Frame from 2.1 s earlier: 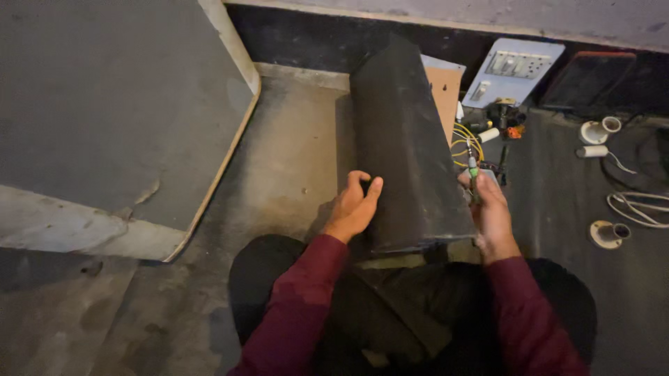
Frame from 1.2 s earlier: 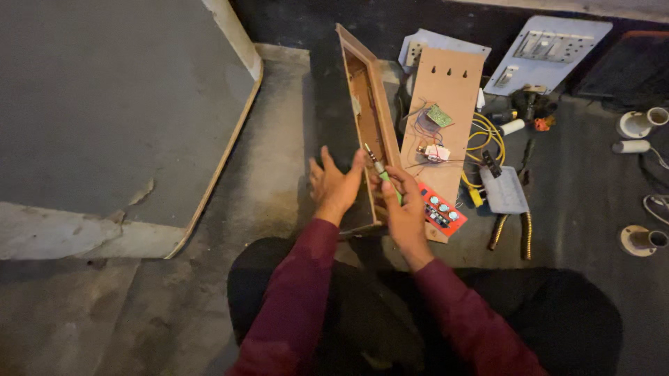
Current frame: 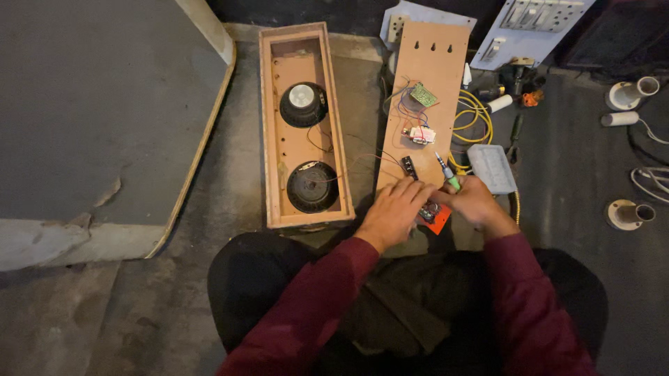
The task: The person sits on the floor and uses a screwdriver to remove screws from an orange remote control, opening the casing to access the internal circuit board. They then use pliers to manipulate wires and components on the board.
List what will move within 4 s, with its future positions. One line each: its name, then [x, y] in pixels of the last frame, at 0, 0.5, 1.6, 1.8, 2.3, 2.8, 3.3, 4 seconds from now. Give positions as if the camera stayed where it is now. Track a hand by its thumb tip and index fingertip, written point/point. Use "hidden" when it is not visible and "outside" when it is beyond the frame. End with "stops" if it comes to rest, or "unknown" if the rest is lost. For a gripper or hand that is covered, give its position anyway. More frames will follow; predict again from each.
green-handled screwdriver: [450, 175] [461, 164] [444, 195] [444, 194] [443, 194] [453, 176] [460, 188] [471, 209]
orange control panel: [433, 214] [412, 174] [420, 148] [417, 150] [411, 153] [399, 153] [404, 154] [409, 158]
left hand: [411, 224]/[433, 183] [399, 168]/[417, 164] [386, 156]/[388, 139] [398, 164]/[390, 137] [396, 162]/[392, 148] [386, 161]/[381, 149] [390, 165]/[386, 152] [393, 166]/[390, 154]
right hand: [433, 195]/[442, 198] [442, 167]/[438, 177] [437, 176]/[433, 171] [437, 175]/[432, 169] [435, 172]/[433, 170] [441, 174]/[457, 164] [421, 169]/[428, 163] [416, 177]/[419, 165]

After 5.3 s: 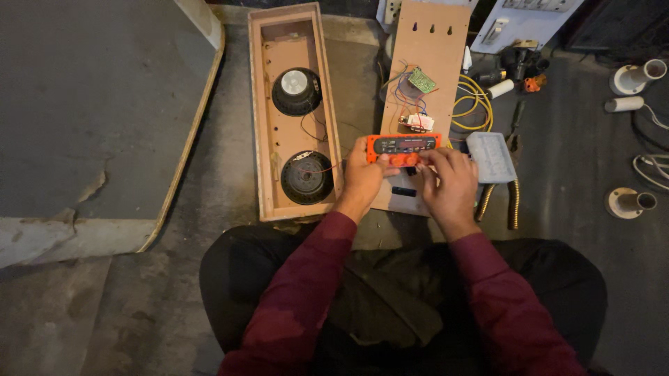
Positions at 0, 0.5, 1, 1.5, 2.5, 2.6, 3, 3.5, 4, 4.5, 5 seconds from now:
left hand: [386, 154]/[383, 139] [383, 154]/[382, 142] [384, 165]/[382, 152] [383, 163]/[381, 149] [383, 160]/[382, 147] [383, 161]/[383, 147] [390, 163]/[390, 149] stops
right hand: [421, 167]/[425, 156] [418, 169]/[421, 156] [412, 177]/[418, 166] [410, 174]/[420, 164] [410, 176]/[411, 162] [407, 176]/[412, 163] [400, 180]/[401, 167] [399, 179]/[402, 166] stops

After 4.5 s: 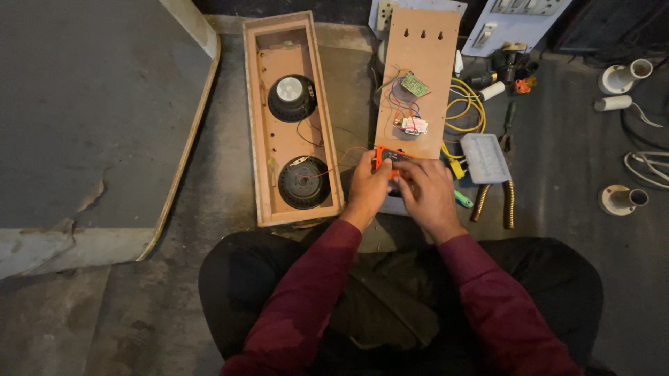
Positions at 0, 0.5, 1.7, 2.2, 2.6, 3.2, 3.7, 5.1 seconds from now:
orange control panel: [391, 160] [392, 160] [392, 160] [394, 157] [409, 167] [407, 172] [401, 171] [405, 162]
left hand: [387, 160]/[386, 154] [390, 163]/[385, 154] [393, 162]/[385, 151] [402, 163]/[391, 147] [408, 171]/[398, 145] [412, 179]/[396, 143] [411, 177]/[388, 139] [404, 175]/[398, 150]
right hand: [396, 181]/[398, 165] [397, 179]/[400, 166] [397, 180]/[401, 167] [402, 177]/[408, 167] [417, 165]/[412, 164] [422, 165]/[412, 162] [420, 165]/[412, 160] [414, 166]/[409, 166]

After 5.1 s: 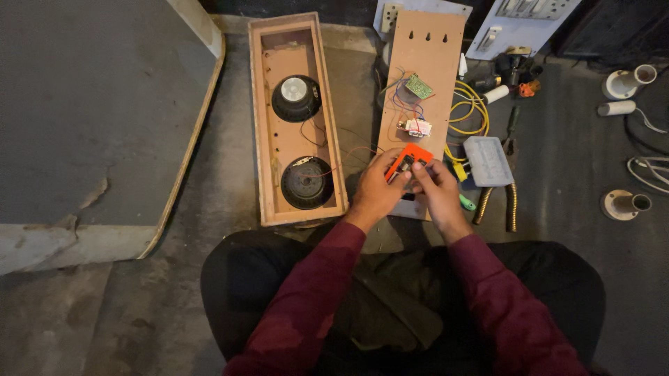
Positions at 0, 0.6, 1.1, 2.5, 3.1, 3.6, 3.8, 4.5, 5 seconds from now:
green-handled screwdriver: [466, 203] [466, 203] [448, 184] [406, 176] [396, 202] [393, 179] [392, 179] hidden hidden
orange control panel: [410, 162] [402, 163] [409, 179] [414, 221] stops
clear plastic bit case: [488, 161] [488, 161] [488, 161] [486, 148] [411, 168] [406, 169] [403, 167] [403, 170] [421, 174]
left hand: [408, 175]/[402, 150] [407, 176]/[394, 153] [406, 191]/[404, 172] [415, 176]/[413, 171] [408, 167]/[391, 142] [405, 177]/[399, 151] [405, 176]/[400, 148] [398, 180]/[393, 154] [393, 181]/[390, 158]
right hand: [418, 166]/[412, 166] [414, 167]/[421, 161] [453, 180]/[457, 178] [470, 162]/[508, 141] [415, 192]/[421, 161] [412, 191]/[416, 165] [409, 191]/[415, 165] [416, 186]/[416, 164] [464, 144]/[465, 138]

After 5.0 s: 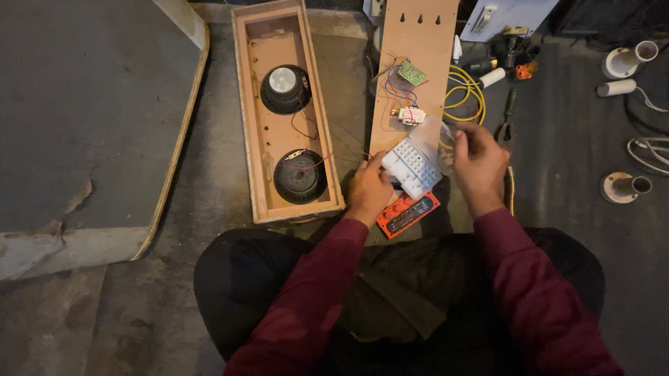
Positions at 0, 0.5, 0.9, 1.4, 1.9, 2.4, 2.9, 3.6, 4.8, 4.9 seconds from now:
left hand: [387, 172]/[383, 149] [387, 172]/[373, 151] [387, 172]/[373, 152] [393, 167]/[369, 144] [393, 164]/[393, 138] [399, 171]/[403, 151] [409, 169]/[414, 154] [397, 166]/[400, 153] [392, 176]/[392, 161] [392, 177]/[393, 161]
right hand: [458, 133]/[458, 126] [459, 134]/[463, 130] [440, 150]/[443, 143] [428, 168]/[429, 160] [428, 174]/[429, 165] [424, 162]/[426, 155] [424, 157]/[422, 157] [420, 162]/[422, 157] [414, 165]/[415, 157] [414, 165]/[416, 157]

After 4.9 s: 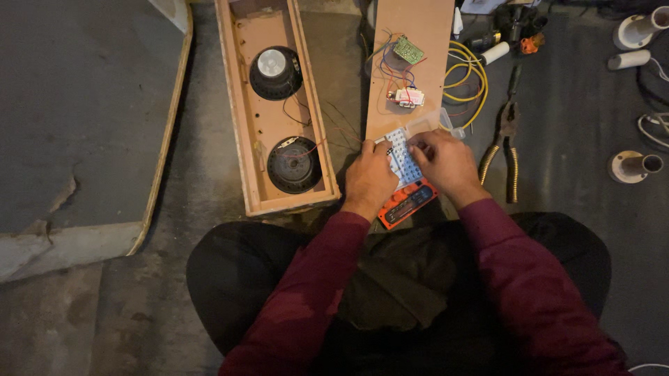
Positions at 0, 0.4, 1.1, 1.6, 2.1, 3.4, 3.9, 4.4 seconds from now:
green-handled screwdriver: [388, 153] [388, 153] [389, 154] [389, 156] [390, 152] [403, 148] [401, 151] [386, 141]
clear plastic bit case: [407, 154] [407, 154] [407, 154] [407, 154] [407, 154] [407, 154] [407, 154] [421, 153]
left hand: [390, 164]/[390, 146] [389, 163]/[389, 148] [389, 165]/[389, 148] [389, 166]/[385, 149] [387, 163]/[385, 148] [401, 151]/[402, 135] [395, 157]/[401, 135] [390, 144]/[392, 129]
right hand: [412, 150]/[414, 142] [413, 151]/[407, 138] [408, 149]/[408, 140] [396, 146]/[403, 139] [407, 139]/[409, 136] [417, 140]/[412, 141] [410, 150]/[408, 151] [449, 120]/[462, 120]

